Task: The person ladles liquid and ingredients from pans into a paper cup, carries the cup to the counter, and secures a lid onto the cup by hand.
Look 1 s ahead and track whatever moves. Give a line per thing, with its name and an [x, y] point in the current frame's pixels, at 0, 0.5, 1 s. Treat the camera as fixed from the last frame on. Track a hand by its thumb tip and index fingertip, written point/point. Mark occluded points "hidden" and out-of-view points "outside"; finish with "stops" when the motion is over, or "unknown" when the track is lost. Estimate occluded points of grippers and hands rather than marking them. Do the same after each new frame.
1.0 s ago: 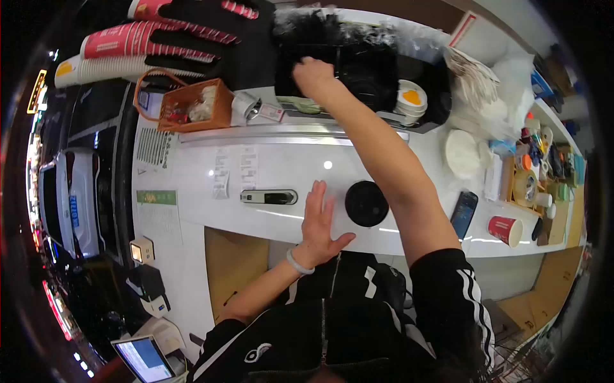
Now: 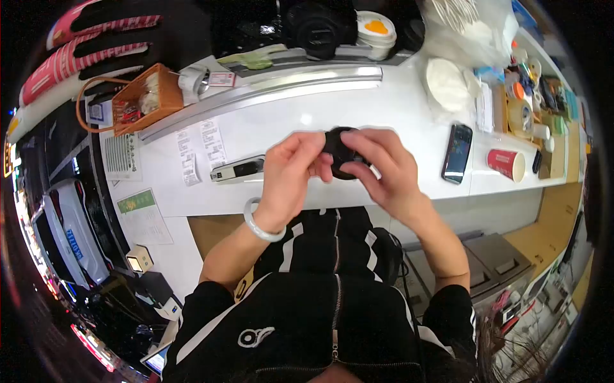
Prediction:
left hand: [313, 139]/[324, 143] [345, 158]/[330, 124] [354, 160]/[335, 121]
right hand: [349, 168]/[348, 138] [362, 176]/[366, 153] [371, 153]/[370, 133]

